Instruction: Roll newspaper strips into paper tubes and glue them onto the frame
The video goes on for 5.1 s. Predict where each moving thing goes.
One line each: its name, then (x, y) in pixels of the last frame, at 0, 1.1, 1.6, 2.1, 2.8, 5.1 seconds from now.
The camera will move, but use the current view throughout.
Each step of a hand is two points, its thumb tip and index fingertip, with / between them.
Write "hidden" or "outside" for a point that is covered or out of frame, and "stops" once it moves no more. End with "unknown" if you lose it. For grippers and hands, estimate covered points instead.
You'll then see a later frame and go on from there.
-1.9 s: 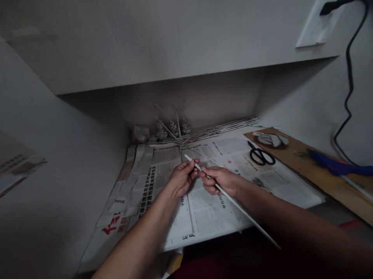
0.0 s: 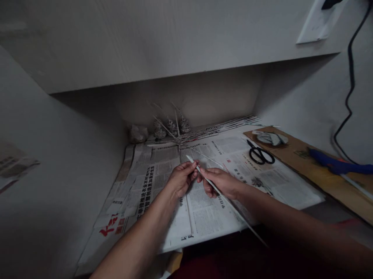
rolled paper tube: (227, 200) (229, 199) (226, 199) (232, 201) (226, 196) (256, 213)
blue hot glue gun: (335, 164) (335, 164) (335, 164) (335, 164) (335, 164) outside
left hand: (198, 163)/(198, 162) (196, 162)/(196, 161) (196, 163)/(196, 160) (197, 165)/(196, 161) (195, 164)/(194, 161) (220, 163)/(215, 159)
right hand: (201, 169)/(201, 180) (200, 168)/(201, 180) (200, 169)/(202, 180) (201, 169)/(204, 179) (192, 161)/(195, 159) (372, 154)/(361, 165)

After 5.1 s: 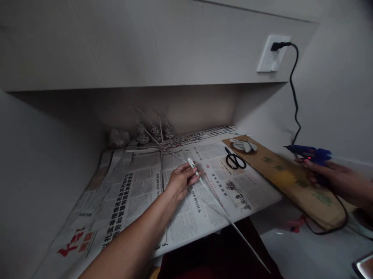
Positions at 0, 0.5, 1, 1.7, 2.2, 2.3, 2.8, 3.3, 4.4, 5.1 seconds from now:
rolled paper tube: (226, 215) (224, 210) (223, 209) (225, 208) (225, 208) (226, 208) (225, 208) (226, 207) (227, 208) (231, 211)
blue hot glue gun: (309, 153) (224, 183) (220, 180) (221, 178) (222, 179) (221, 180) (222, 179) (223, 179) (221, 181) (233, 178)
right hand: (305, 160)/(301, 169) (227, 196)/(223, 189) (223, 191)/(220, 186) (222, 190)/(219, 184) (223, 191)/(221, 186) (222, 192)/(220, 187) (222, 191)/(221, 186) (223, 190)/(221, 185) (222, 194)/(219, 185) (233, 191)/(228, 178)

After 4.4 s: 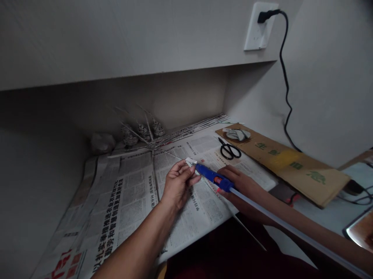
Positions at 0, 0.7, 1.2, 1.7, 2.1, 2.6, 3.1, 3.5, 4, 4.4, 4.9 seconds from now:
rolled paper tube: (225, 204) (229, 206) (228, 206) (227, 206) (227, 206) (228, 206) (242, 219) (234, 212) (238, 217) (237, 216) (235, 215)
blue hot glue gun: (216, 177) (227, 174) (223, 176) (215, 179) (217, 178) (223, 172) (295, 155) (280, 148) (301, 151) (320, 154) (278, 148)
right hand: (218, 190)/(215, 180) (229, 185)/(223, 172) (228, 189)/(221, 174) (219, 188)/(214, 180) (220, 187)/(217, 178) (226, 182)/(221, 171) (302, 159)/(288, 152) (288, 153)/(276, 143) unknown

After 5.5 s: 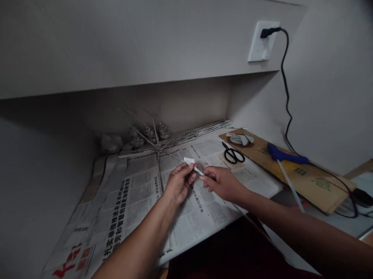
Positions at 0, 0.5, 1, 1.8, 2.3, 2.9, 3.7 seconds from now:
rolled paper tube: (232, 204) (234, 206) (233, 207) (232, 212) (230, 208) (233, 212) (236, 212)

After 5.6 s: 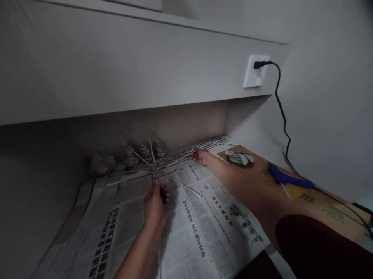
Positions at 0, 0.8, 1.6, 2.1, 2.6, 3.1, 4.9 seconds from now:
pale newspaper strip: hidden hidden (95, 207) (91, 237) (181, 200) (177, 207) (182, 249)
left hand: (158, 179)/(163, 187) (157, 181)/(162, 191) (105, 223)/(95, 221) (98, 217)/(96, 218) (179, 228)/(175, 215) (150, 267)/outside (112, 215)/(117, 210)

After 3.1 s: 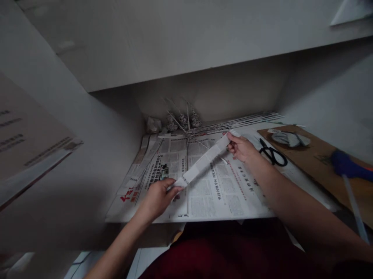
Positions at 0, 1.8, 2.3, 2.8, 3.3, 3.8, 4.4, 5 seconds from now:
pale newspaper strip: (204, 161) (203, 191) (208, 183) (208, 183) (212, 179) (207, 178) (212, 185) (212, 185)
newspaper strip with color photo: (163, 169) (144, 174) (147, 162) stops
black scissors: (271, 154) (271, 154) (271, 154) (271, 154) (271, 154) (271, 154) (261, 152) (262, 152)
left hand: (182, 186)/(180, 193) (161, 155)/(164, 154) (161, 142)/(160, 139) unknown
right hand: (227, 133)/(225, 137) (222, 140)/(221, 143) (223, 140)/(221, 143) (224, 139)/(220, 143) (219, 145)/(218, 149) (227, 137)/(223, 145) (264, 149)/(268, 146) (282, 130)/(286, 135)

